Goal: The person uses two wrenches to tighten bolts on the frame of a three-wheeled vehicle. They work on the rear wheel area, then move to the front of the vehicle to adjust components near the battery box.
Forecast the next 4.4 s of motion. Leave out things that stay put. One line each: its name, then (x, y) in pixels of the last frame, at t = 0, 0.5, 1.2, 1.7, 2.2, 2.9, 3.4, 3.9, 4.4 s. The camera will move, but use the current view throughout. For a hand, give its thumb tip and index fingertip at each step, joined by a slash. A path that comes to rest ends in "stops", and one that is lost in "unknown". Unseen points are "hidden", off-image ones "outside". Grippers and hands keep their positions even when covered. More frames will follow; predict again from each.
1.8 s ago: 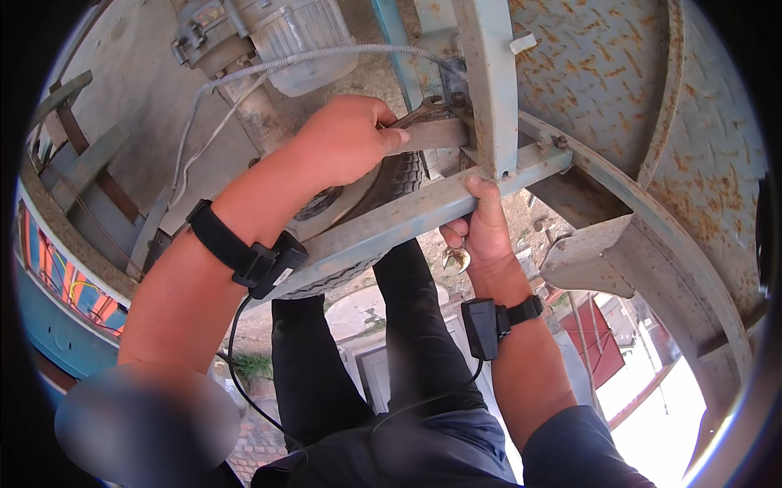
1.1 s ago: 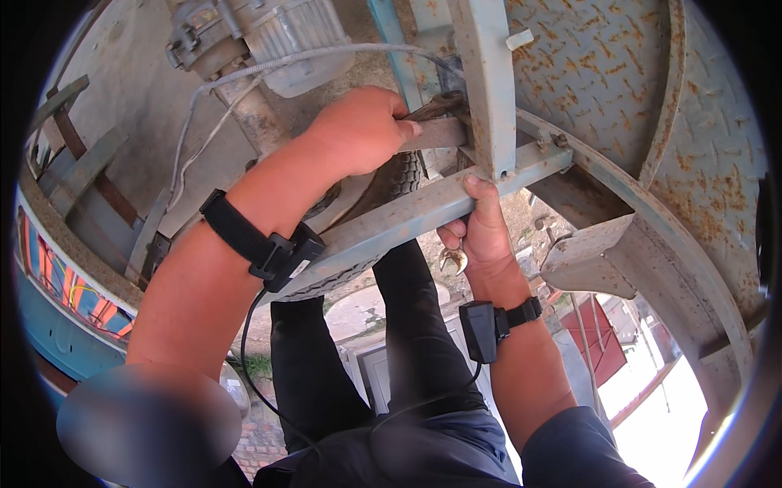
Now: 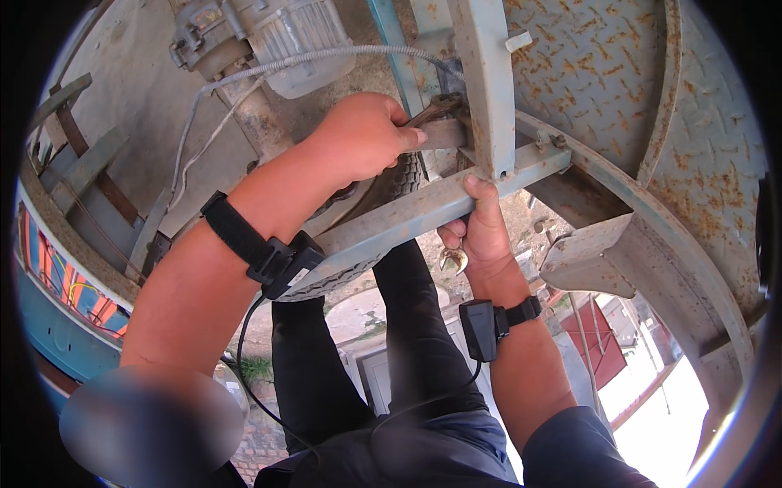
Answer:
dark rusty open-end wrench: (412, 122) (409, 108) (388, 124) (419, 122) (409, 101) (409, 129) (422, 119) (405, 101) (399, 132)
left hand: (421, 137)/(403, 134) (407, 118)/(396, 114) (390, 138)/(378, 129) (429, 140)/(408, 138) (399, 109)/(395, 100) (419, 144)/(401, 141) (432, 137)/(409, 132) (395, 108)/(390, 100) (405, 147)/(388, 141)

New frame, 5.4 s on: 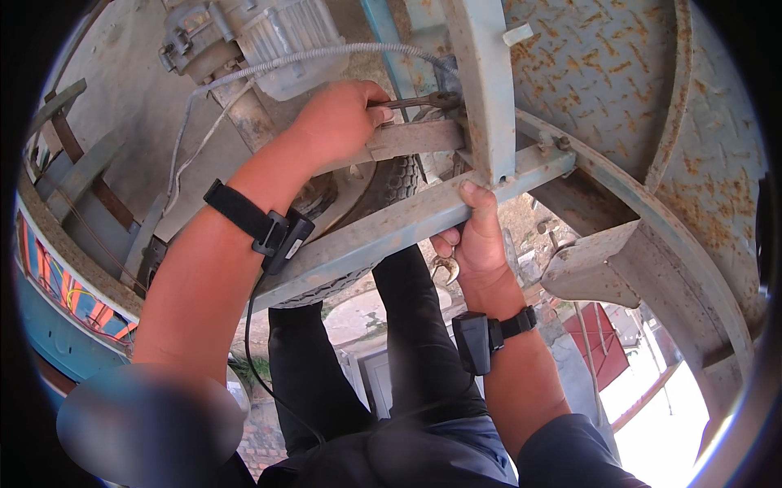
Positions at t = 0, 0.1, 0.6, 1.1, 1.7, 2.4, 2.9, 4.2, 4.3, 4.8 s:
dark rusty open-end wrench: (398, 104) (398, 102) (389, 135) (417, 132) (400, 102) (402, 140) (412, 136) (389, 114) (387, 113) (382, 100)
left hand: (389, 113)/(383, 106) (387, 108)/(381, 98) (393, 151)/(376, 144) (426, 150)/(400, 148) (388, 110)/(383, 102) (408, 160)/(401, 153) (412, 154)/(403, 144) (351, 162)/(350, 149) (349, 155)/(349, 145) (347, 141)/(343, 129)
right hand: (466, 180)/(446, 199) (467, 179)/(447, 199) (473, 174)/(442, 193) (468, 179)/(448, 199) (465, 179)/(447, 200) (467, 179)/(446, 197) (466, 180)/(445, 196) (481, 176)/(450, 197) (480, 176)/(450, 198) (488, 172)/(459, 198)

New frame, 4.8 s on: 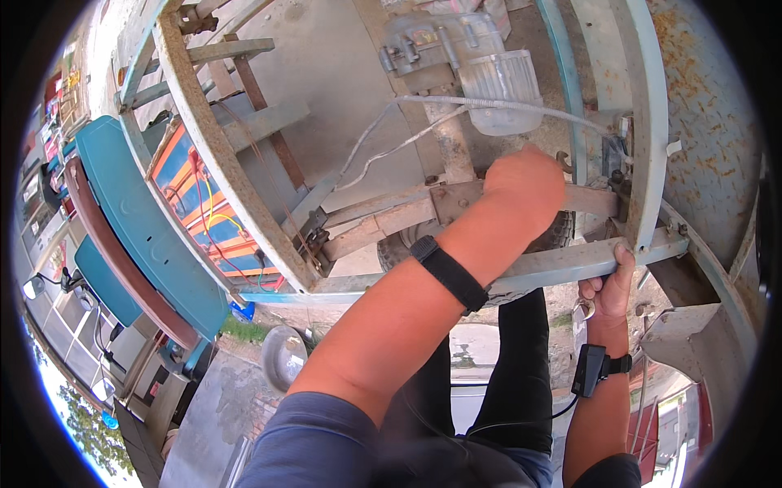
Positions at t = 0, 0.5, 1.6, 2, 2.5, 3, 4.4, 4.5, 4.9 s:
dark rusty open-end wrench: (562, 161) (567, 191) (563, 166) (540, 188) (577, 203) (582, 203) (568, 198) (570, 198) (581, 202)
left hand: (531, 186)/(526, 175) (570, 207)/(551, 207) (551, 173)/(553, 162) (537, 204)/(526, 197) (581, 220)/(564, 219) (589, 221)/(570, 220) (573, 213)/(555, 213) (577, 213)/(557, 214) (588, 219)/(567, 223)
right hand: (622, 240)/(596, 256) (615, 236)/(585, 251) (606, 244)/(588, 261) stops

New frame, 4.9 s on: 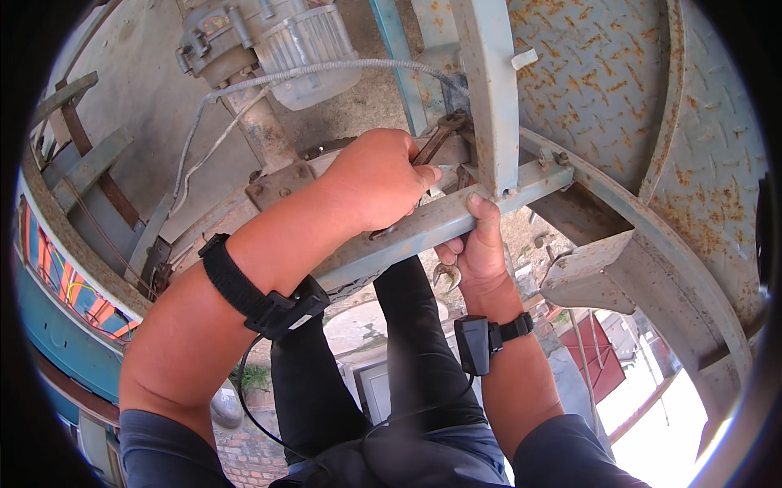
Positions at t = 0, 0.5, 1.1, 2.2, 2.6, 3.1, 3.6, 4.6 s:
dark rusty open-end wrench: (424, 155) (398, 132) (370, 131) (395, 149) (390, 131) (396, 119) (365, 132) (323, 185)
shiny silver open-end wrench: (453, 260) (452, 260) (454, 260) (454, 260) (452, 261) (451, 258) (453, 261) (447, 243)
left hand: (436, 173)/(414, 183) (390, 145)/(383, 138) (362, 147)/(353, 138) (388, 163)/(390, 155) (378, 141)/(380, 130) (383, 128)/(388, 120) (350, 139)/(354, 129) (309, 211)/(310, 196)
right hand: (471, 193)/(451, 212) (472, 193)/(451, 213) (472, 193)/(452, 214) (471, 194)/(448, 210) (471, 194)/(449, 215) (467, 196)/(448, 215) (465, 197)/(448, 215) (462, 181)/(444, 194)

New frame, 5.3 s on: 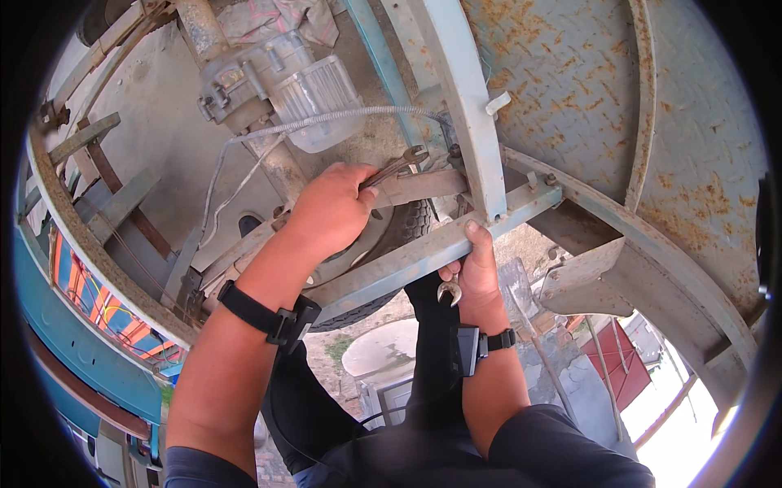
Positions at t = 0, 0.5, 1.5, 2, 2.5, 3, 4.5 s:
dark rusty open-end wrench: (376, 178) (407, 175) (405, 157) (396, 185) (419, 186) (407, 155) (407, 158)
left hand: (370, 189)/(370, 173) (395, 186)/(395, 178) (389, 164)/(395, 154) (395, 200)/(388, 197) (420, 200)/(410, 195) (396, 161)/(398, 152) (396, 164)/(397, 154)
right hand: (466, 220)/(448, 238) (470, 225)/(454, 214) (468, 230)/(454, 216) (468, 236)/(454, 226) (469, 238)/(456, 224) (473, 232)/(456, 218) (473, 235)/(457, 213)

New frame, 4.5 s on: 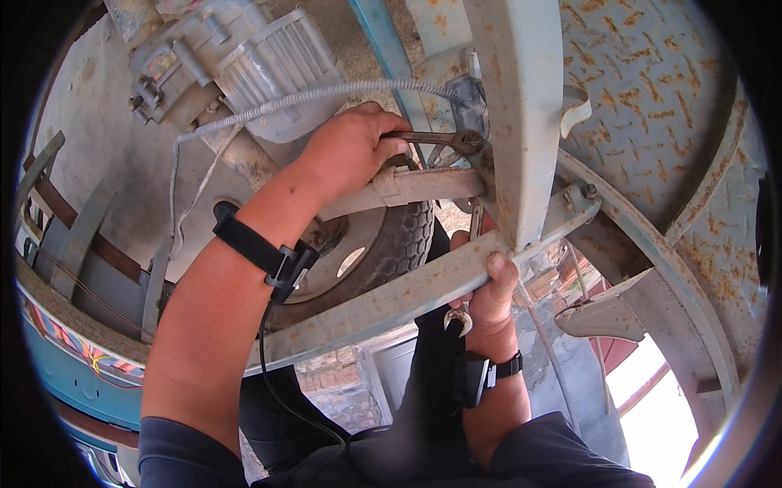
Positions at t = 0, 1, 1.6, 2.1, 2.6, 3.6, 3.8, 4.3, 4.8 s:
dark rusty open-end wrench: (412, 137) (416, 170) (380, 150) (405, 187) (425, 176) (400, 178) (418, 181) (412, 143) (370, 165)
left hand: (398, 145)/(400, 130) (414, 186)/(404, 168) (371, 163)/(367, 148) (405, 210)/(384, 199) (428, 195)/(406, 191) (403, 203)/(382, 192) (419, 202)/(399, 190) (398, 154)/(393, 140) (354, 180)/(348, 169)
right hand: (496, 251)/(472, 208) (496, 250)/(473, 213) (486, 258)/(469, 227) (496, 250)/(472, 209) (496, 251)/(473, 213) (491, 253)/(467, 214) (496, 250)/(468, 212) (495, 254)/(469, 219) (486, 258)/(465, 226)

